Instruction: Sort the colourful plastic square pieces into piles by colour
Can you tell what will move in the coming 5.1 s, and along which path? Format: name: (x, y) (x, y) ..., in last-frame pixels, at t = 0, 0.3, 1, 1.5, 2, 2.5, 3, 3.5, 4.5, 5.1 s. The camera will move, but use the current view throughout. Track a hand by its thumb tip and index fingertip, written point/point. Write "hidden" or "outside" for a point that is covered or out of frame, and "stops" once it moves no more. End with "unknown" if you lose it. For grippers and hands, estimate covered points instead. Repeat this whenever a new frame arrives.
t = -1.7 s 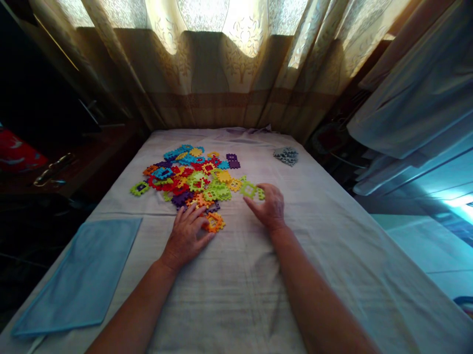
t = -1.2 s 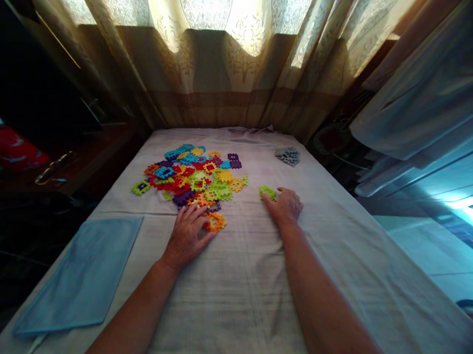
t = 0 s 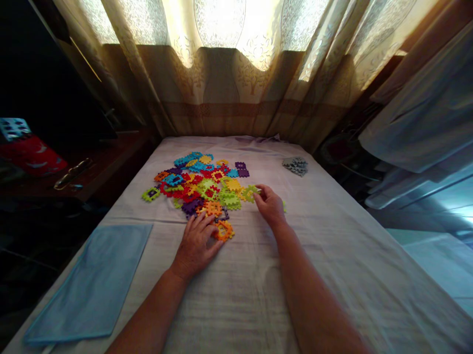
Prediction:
lime green plastic piece: (251, 193) (277, 198) (278, 201) (278, 201) (278, 201) (278, 201) (278, 201) hidden hidden hidden
lime green square piece: (230, 200) (230, 200) (230, 200) (229, 199) (230, 200) (230, 201) (235, 202) (277, 194) (276, 199) (276, 199)
lime green square frame piece: hidden hidden hidden hidden hidden hidden hidden (236, 208) (236, 210) (281, 194)
right hand: (255, 194)/(254, 188) (283, 194)/(280, 192) (239, 203)/(234, 196) (230, 210)/(228, 204) (230, 211)/(230, 200) (229, 213)/(231, 203) (232, 211)/(235, 198) (273, 196)/(280, 191) (234, 215)/(234, 213) (288, 191)/(285, 195)

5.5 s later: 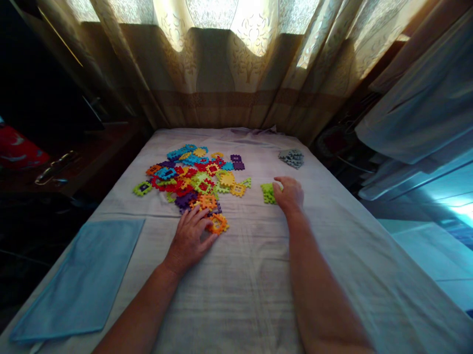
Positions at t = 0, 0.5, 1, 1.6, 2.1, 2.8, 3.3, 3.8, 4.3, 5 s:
lime green triangle piece: (247, 183) (247, 183) (250, 188) (281, 183) (284, 191) stops
lime green square frame piece: hidden hidden hidden (223, 187) (221, 189) (251, 184) (271, 180) (268, 182) (269, 186) hidden
lime green square frame piece: hidden hidden hidden hidden hidden hidden hidden hidden (217, 194) (252, 181)
left hand: (214, 234)/(212, 228) (214, 234)/(212, 227) (214, 234)/(212, 227) (214, 233)/(212, 227) (215, 234)/(212, 226) (215, 233)/(212, 227) (214, 234)/(213, 227) (213, 230)/(212, 215) (204, 222)/(203, 214) (202, 222)/(202, 214)
right hand: (274, 184)/(272, 179) (254, 192)/(246, 186) (248, 192)/(247, 191) (284, 187)/(282, 187) (227, 196)/(223, 189) (230, 192)/(230, 191) (283, 179)/(279, 180) (262, 178)/(259, 176) (221, 202)/(215, 198) (258, 178)/(256, 180)

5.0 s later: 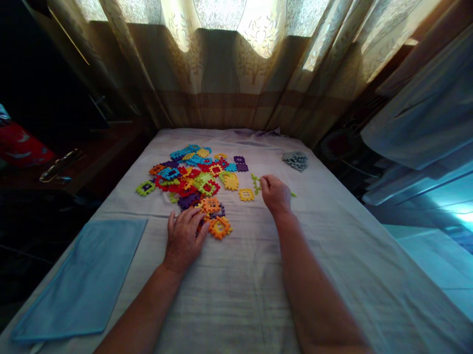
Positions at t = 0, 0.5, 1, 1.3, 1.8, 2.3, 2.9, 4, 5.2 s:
lime green square frame piece: (256, 183) (268, 188) (269, 189) (269, 189) hidden hidden hidden hidden hidden
lime green plastic piece: hidden hidden (203, 180) (202, 182) (240, 186) (284, 195) (279, 193) stops
solid yellow square piece: (231, 182) (231, 182) (231, 182) (231, 182) (231, 182) (231, 182) (226, 182) hidden (230, 194)
left hand: (205, 224)/(205, 216) (206, 224)/(205, 216) (203, 222)/(202, 213) (203, 221)/(203, 215) (203, 221)/(204, 216) (202, 221)/(203, 217) (194, 213)/(198, 206) (211, 224)/(220, 212) (204, 216)/(210, 212)
right hand: (262, 180)/(260, 182) (276, 183)/(274, 182) (219, 197)/(216, 194) (205, 193)/(207, 192) (240, 193)/(239, 193) (282, 194)/(282, 193) (227, 188)/(227, 177) (231, 178)/(231, 177) (233, 195)/(237, 209)

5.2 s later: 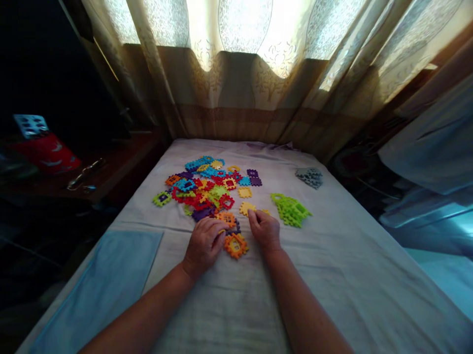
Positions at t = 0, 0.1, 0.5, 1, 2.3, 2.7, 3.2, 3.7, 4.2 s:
yellow square frame piece: (262, 214) (264, 219) (280, 227) stops
lime green square frame piece: (162, 199) (162, 199) (163, 199) (188, 186) (286, 199) (286, 199) (286, 199) (286, 199) hidden
lime green plastic piece: hidden hidden hidden hidden hidden hidden (190, 193) (250, 191) (297, 196)
left hand: (222, 233)/(228, 229) (210, 222)/(214, 218) (162, 206)/(159, 202) (184, 197)/(182, 194) (251, 219)/(252, 213) (188, 199)/(189, 193) (186, 194)/(184, 193) (242, 195)/(237, 194) (290, 197)/(285, 196)
right hand: (250, 211)/(253, 226) (255, 218)/(260, 234) (259, 220)/(265, 236) (282, 212)/(283, 230) (294, 208)/(295, 229) stops

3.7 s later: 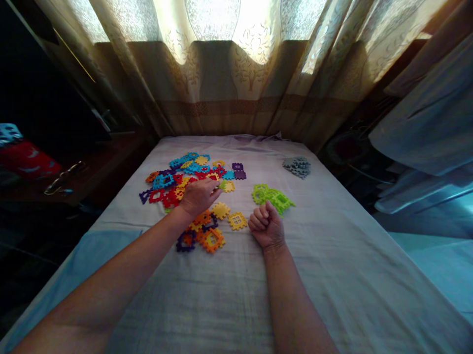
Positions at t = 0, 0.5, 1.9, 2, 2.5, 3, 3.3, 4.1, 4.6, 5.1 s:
lime green plastic piece: (222, 185) (273, 187) (261, 191) (261, 191) (261, 191) (261, 191) hidden hidden hidden hidden
lime green square frame piece: (169, 207) (169, 207) hidden hidden (163, 210) (215, 194) (258, 189) (256, 196) stops
left hand: (220, 189)/(216, 189) (270, 189)/(266, 188) (169, 214)/(171, 206) (169, 213)/(171, 205) (161, 214)/(159, 215) (214, 200)/(211, 201) (255, 194)/(253, 193) (193, 207)/(194, 205) (200, 207)/(196, 199) (209, 211)/(210, 201)

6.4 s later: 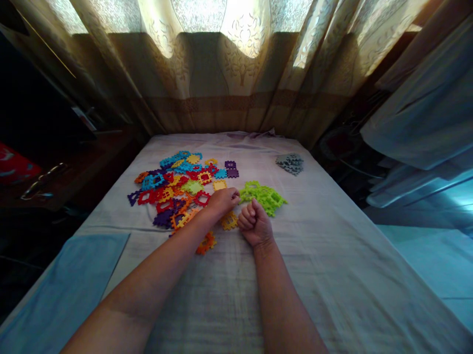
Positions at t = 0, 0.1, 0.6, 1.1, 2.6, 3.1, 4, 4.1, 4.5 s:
lime green square piece: (192, 187) (192, 187) (196, 184) (204, 186) (240, 184) (240, 184) (240, 184) (237, 183) (250, 185)
left hand: (239, 199)/(239, 198) (237, 200)/(238, 199) (199, 186)/(196, 179) (202, 184)/(202, 183) (189, 191)/(187, 192) (211, 186)/(210, 188) (217, 237)/(219, 223) stops
right hand: (251, 197)/(254, 216) (251, 197)/(254, 215) (251, 198)/(254, 216) (251, 197)/(254, 216) (250, 197)/(252, 215) (249, 196)/(252, 215) (238, 195)/(237, 198) (232, 195)/(232, 185) (242, 194)/(246, 190)

